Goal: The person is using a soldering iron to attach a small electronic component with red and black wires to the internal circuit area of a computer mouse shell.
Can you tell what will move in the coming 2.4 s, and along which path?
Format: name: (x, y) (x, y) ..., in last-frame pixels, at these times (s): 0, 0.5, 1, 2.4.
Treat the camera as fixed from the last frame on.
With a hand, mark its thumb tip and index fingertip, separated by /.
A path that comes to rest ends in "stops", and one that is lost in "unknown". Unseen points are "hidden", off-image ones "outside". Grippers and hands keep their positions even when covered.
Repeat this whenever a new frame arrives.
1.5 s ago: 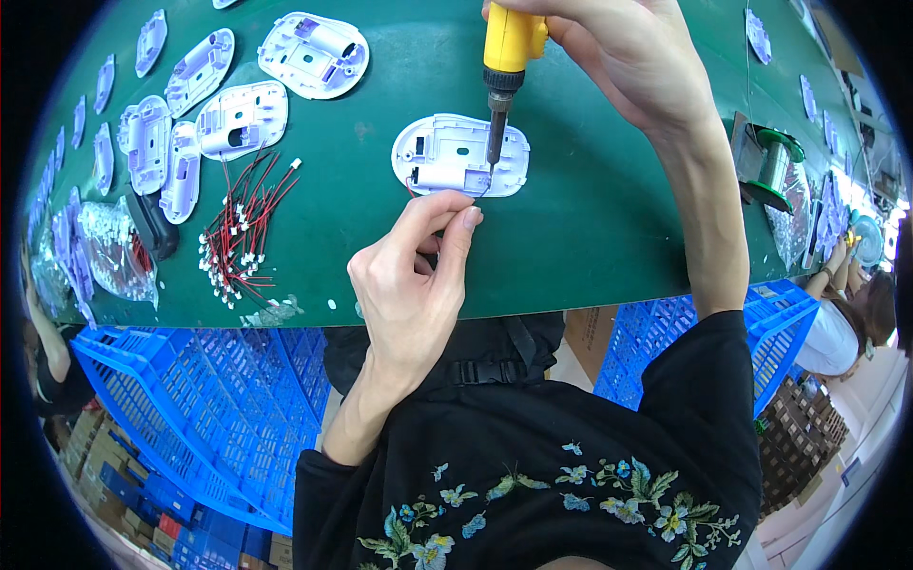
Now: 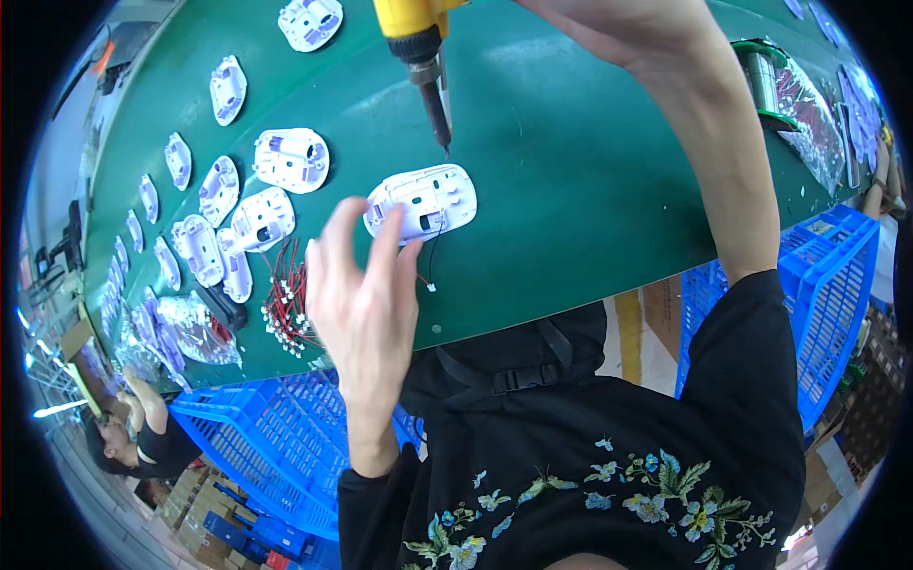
yellow soldering iron: (418, 50) outside outside outside
lavender mouse shell with wires: (421, 204) (336, 288) (237, 403) hidden
left hand: (392, 240)/(390, 211) (355, 335)/(315, 306) (252, 422)/(231, 419) (442, 24)/(434, 8)

